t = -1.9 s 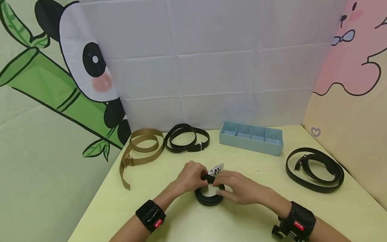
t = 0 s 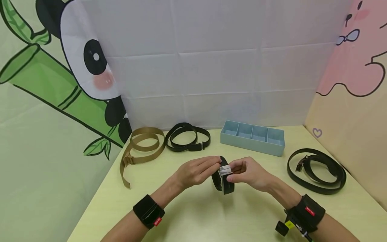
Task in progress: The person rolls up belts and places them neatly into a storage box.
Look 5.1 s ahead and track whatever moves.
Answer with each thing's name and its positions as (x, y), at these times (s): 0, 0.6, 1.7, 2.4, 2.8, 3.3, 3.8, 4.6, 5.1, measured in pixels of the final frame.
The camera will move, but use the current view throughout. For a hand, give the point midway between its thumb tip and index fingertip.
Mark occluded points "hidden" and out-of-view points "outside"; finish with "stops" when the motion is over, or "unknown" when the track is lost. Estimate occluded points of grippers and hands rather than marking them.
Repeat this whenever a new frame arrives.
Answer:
black belt with silver buckle: (223, 175) (238, 160) (277, 128) (276, 128) (275, 134) (274, 138) stops
black belt with dark metal buckle: (317, 171) (317, 171) (317, 171) (317, 171) (317, 171) (317, 171) (317, 171) (315, 164) (308, 175)
left hand: (212, 164) (228, 163) (267, 134) (266, 136) (266, 137) (264, 139) (263, 141) (287, 178) (275, 187)
right hand: (220, 176) (233, 160) (271, 135) (270, 137) (269, 142) (268, 146) (267, 146) (301, 171) (295, 191)

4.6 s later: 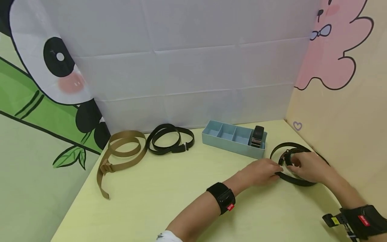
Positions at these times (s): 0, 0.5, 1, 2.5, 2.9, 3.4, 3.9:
black belt with dark metal buckle: (295, 163) (288, 176) (251, 189) (203, 187) (205, 186) (204, 185) (200, 188)
left hand: (272, 175) (261, 185) (213, 197) (186, 181) (184, 180) (181, 181) (174, 177)
right hand: (286, 167) (280, 188) (253, 206) (203, 197) (223, 168) (218, 173) (211, 176)

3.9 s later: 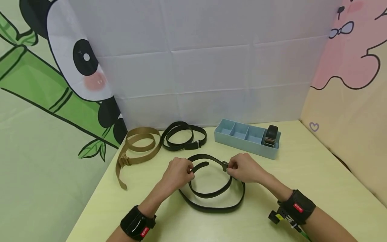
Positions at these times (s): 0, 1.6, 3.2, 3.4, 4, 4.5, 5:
black belt with dark metal buckle: (212, 184) (216, 184) (204, 190) (204, 190) (212, 184) (217, 179) (215, 180)
left hand: (187, 172) (189, 176) (195, 188) (199, 189) stops
right hand: (223, 173) (247, 191) unknown

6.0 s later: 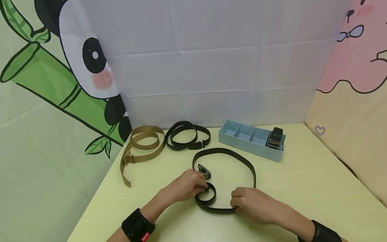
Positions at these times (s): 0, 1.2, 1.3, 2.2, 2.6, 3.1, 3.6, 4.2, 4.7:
black belt with dark metal buckle: (222, 182) (217, 186) (214, 188) (209, 192) (208, 188) (208, 189) (210, 191) (210, 190) (209, 194)
left hand: (200, 189) (204, 188) (205, 189) (206, 189) (206, 190) (207, 191) (208, 190) stops
right hand: (228, 210) (232, 164) (224, 163) (229, 198) (233, 184) (217, 176) (228, 196) (221, 183) (215, 189)

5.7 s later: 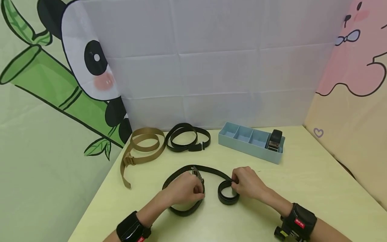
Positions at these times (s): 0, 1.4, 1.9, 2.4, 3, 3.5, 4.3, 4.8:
black belt with dark metal buckle: (212, 188) (223, 187) (223, 185) (222, 186) (216, 188) (216, 194) stops
left hand: (197, 196) (211, 165) (208, 172) (210, 173) (202, 177) (199, 182) stops
right hand: (227, 184) (222, 170) (221, 170) (219, 169) (244, 203) (238, 174) (215, 166) (240, 197)

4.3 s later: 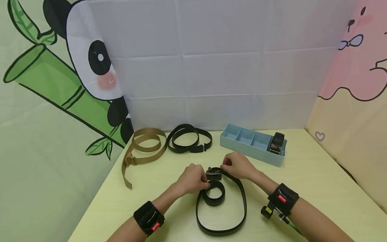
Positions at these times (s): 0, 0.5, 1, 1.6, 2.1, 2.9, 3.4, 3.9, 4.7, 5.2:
black belt with dark metal buckle: (217, 198) (217, 198) (217, 193) (214, 191) (215, 190) (217, 190) (216, 190) (217, 191) (217, 192) (220, 190)
right hand: (216, 168) (241, 199) (226, 176) (211, 168) (213, 217) (226, 194) (225, 189) (223, 184) (219, 186) (222, 183)

